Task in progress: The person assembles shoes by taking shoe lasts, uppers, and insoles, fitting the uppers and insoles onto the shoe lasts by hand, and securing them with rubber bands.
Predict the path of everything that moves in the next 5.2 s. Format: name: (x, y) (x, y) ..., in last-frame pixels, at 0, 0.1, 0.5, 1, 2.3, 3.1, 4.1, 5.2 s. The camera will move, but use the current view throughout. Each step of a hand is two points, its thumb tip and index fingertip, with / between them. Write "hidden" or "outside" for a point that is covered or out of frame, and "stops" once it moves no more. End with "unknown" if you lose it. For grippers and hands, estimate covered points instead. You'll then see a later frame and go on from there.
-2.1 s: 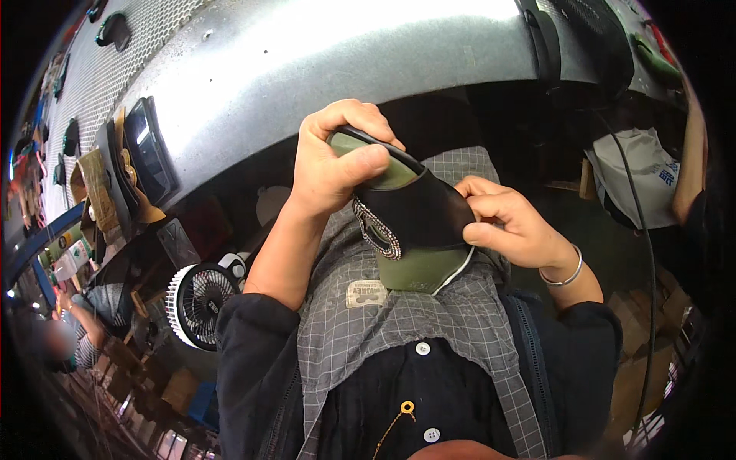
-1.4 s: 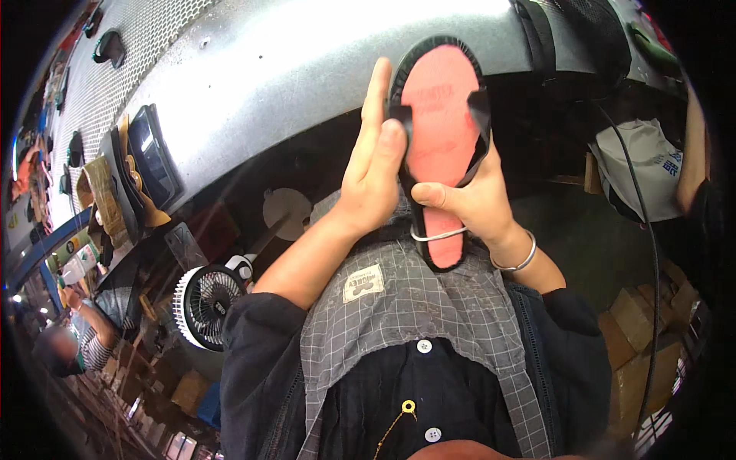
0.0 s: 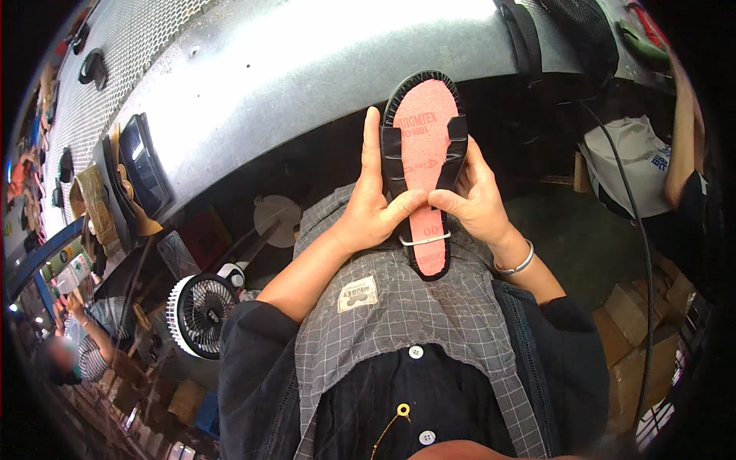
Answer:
green shoe last: (423, 178) (424, 172) (394, 172) (417, 160) (458, 78) (356, 14) outside (498, 141)
pink and black insole: (424, 170) (425, 164) (332, 166) outside outside stops
black upper with rhinestone heart: (452, 155) (452, 149) (366, 149) outside outside stops
pink and black insole: hidden hidden outside outside (321, 113) (349, 37) hidden hidden
black upper with rhinestone heart: hidden hidden hidden outside outside outside hidden (561, 230)
white rubber band: (425, 240) (428, 236) (409, 252) (491, 254) (501, 213) (423, 18) (460, 58) (493, 205)
left hand: (425, 194)/(365, 109) (428, 206)/(364, 110) (422, 212)/(395, 140) outside (309, 112)/(338, 64) outside outside (438, 144)/(442, 150)
right hand: (434, 190)/(444, 123) (442, 187)/(435, 133) (428, 246)/(426, 159) (470, 239)/(437, 155) (474, 174)/(480, 104) (432, 1)/outside unknown

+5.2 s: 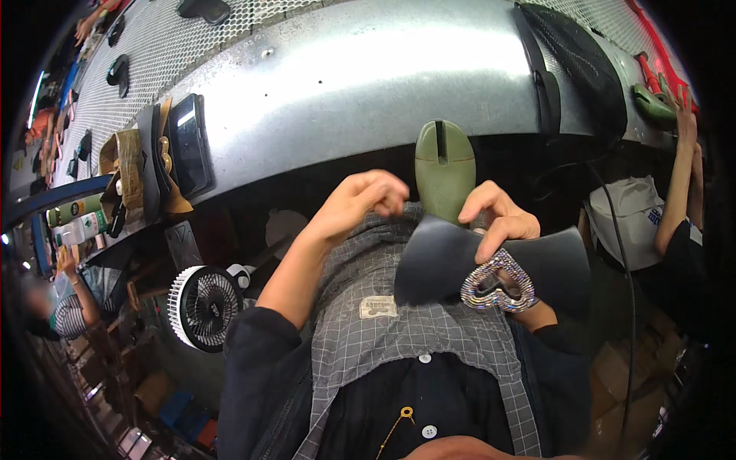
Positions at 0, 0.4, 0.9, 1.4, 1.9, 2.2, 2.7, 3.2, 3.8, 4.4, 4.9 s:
green shoe last: (446, 190) (446, 201) (452, 205) (460, 211) (500, 245) (505, 250) (465, 209) (434, 248) (426, 247) (456, 198) (458, 208)
pink and black insole: hidden hidden hidden (434, 209) (492, 208) (493, 215) (477, 212) (450, 206) (420, 192) (455, 191) (459, 204)
black upper with rhinestone heart: (492, 270) (456, 207) (449, 202) (449, 209) (501, 234) (506, 233) (466, 211) (438, 251) (426, 236) (484, 182) (478, 213)
white rubber band: (435, 245) (438, 282) (439, 280) (439, 274) (458, 295) (460, 294) (447, 294) (461, 298) (466, 287) (451, 260) (453, 267)
left hand: (403, 189)/(411, 195) (402, 177)/(408, 181) (405, 167)/(413, 170) (421, 171)/(429, 173) (451, 252)/(445, 254) (456, 243)/(448, 248) (469, 151)/(463, 103) (448, 209)/(442, 190) (404, 181)/(400, 178) (427, 169)/(420, 118) (449, 191)/(426, 136)
right hand: (476, 258)/(479, 263) (519, 179)/(501, 189) (488, 175)/(483, 190) (490, 171)/(478, 184) (467, 226)/(471, 230) (492, 212)/(489, 221) (508, 172)/(496, 194) (464, 215)/(488, 234) (473, 253)/(485, 258) (445, 218)/(462, 158) (494, 169)/(465, 157)

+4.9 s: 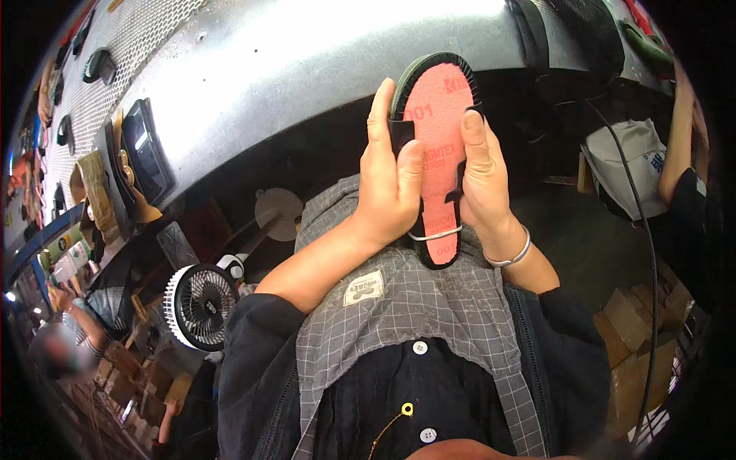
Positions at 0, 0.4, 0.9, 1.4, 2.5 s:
green shoe last: (435, 163) (428, 161) (425, 163) (416, 162) (438, 152)
pink and black insole: (437, 158) (429, 155) (425, 158) (417, 155) outside
black upper with rhinestone heart: (460, 167) (459, 145) (455, 145) (446, 142) outside
white rubber band: (436, 235) (432, 228) (433, 231) (431, 225) (454, 241)
left hand: (421, 144)/(384, 84) (416, 161)/(378, 89) (418, 170)/(368, 99) (438, 208)/(357, 101) outside
right hand: (474, 112)/(438, 102) (475, 129)/(440, 111) (444, 167)/(441, 115) (451, 160)/(444, 114) (470, 237)/(472, 142)

